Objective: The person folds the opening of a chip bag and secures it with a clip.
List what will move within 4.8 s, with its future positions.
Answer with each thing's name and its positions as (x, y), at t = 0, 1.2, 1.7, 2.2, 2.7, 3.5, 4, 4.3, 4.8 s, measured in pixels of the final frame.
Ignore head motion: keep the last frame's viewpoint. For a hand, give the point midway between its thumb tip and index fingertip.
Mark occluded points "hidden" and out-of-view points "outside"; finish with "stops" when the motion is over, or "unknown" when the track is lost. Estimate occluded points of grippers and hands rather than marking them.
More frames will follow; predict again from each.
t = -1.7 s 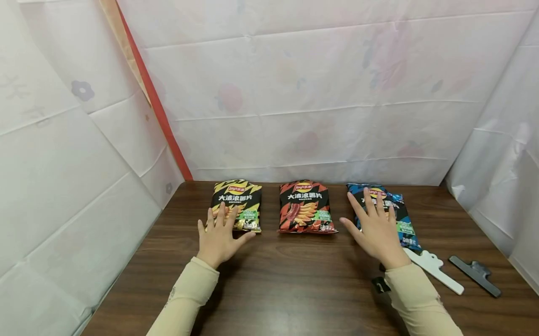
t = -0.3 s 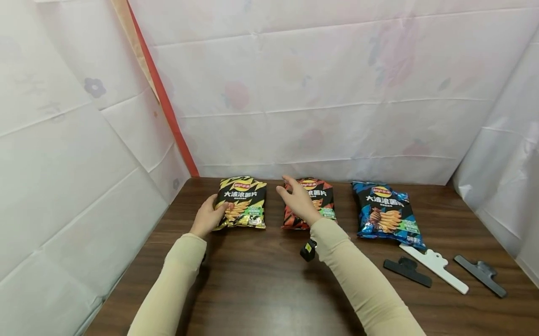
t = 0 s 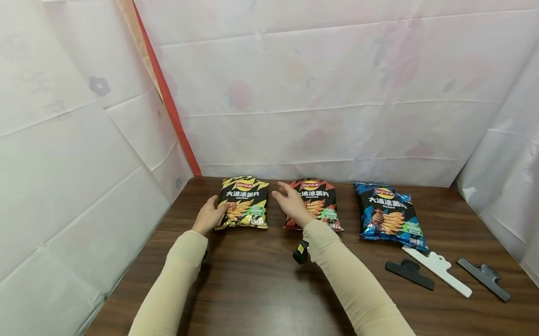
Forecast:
yellow and black chip bag: (243, 203) (243, 202) (243, 201) (241, 201) (242, 202) (242, 205) (245, 208) (247, 210) (251, 213)
right hand: (267, 186) (257, 201) (257, 200) (257, 201) (258, 201) (259, 203) (263, 204) (266, 204) (269, 205)

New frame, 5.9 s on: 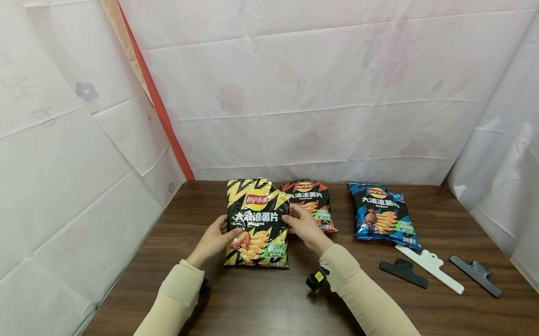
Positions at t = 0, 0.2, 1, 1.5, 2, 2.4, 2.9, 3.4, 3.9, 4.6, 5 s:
yellow and black chip bag: (257, 223) (259, 225) (271, 228) (279, 229) (289, 231) (294, 232) (299, 235) stops
left hand: (230, 223) (230, 223) (242, 227) (252, 229) (261, 230) (267, 231) (270, 233) (269, 234) (268, 234) (267, 232) (264, 220)
right hand: (276, 212) (280, 211) (289, 215) (299, 217) (309, 218) (316, 220) (321, 220) (325, 213) stops

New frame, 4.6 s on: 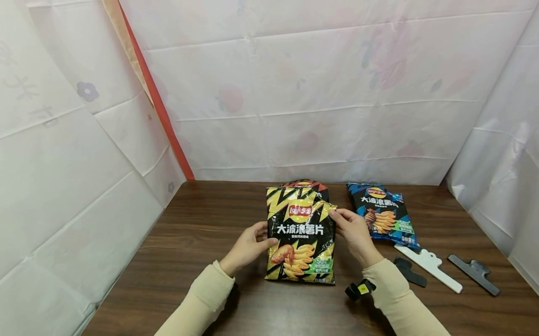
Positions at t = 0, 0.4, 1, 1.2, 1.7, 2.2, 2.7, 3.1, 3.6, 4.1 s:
left hand: (268, 232) (265, 220) (260, 197) (258, 189) (272, 175) (294, 178) (299, 189) (298, 195) stops

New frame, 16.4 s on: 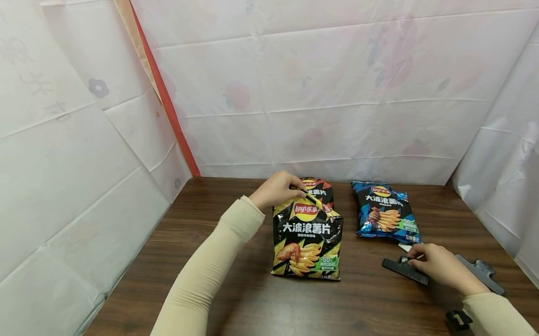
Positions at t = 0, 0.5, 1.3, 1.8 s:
black bag clip: (406, 270) (405, 269) (400, 249) (388, 233)
right hand: (403, 263) (402, 264) (393, 243) (384, 225)

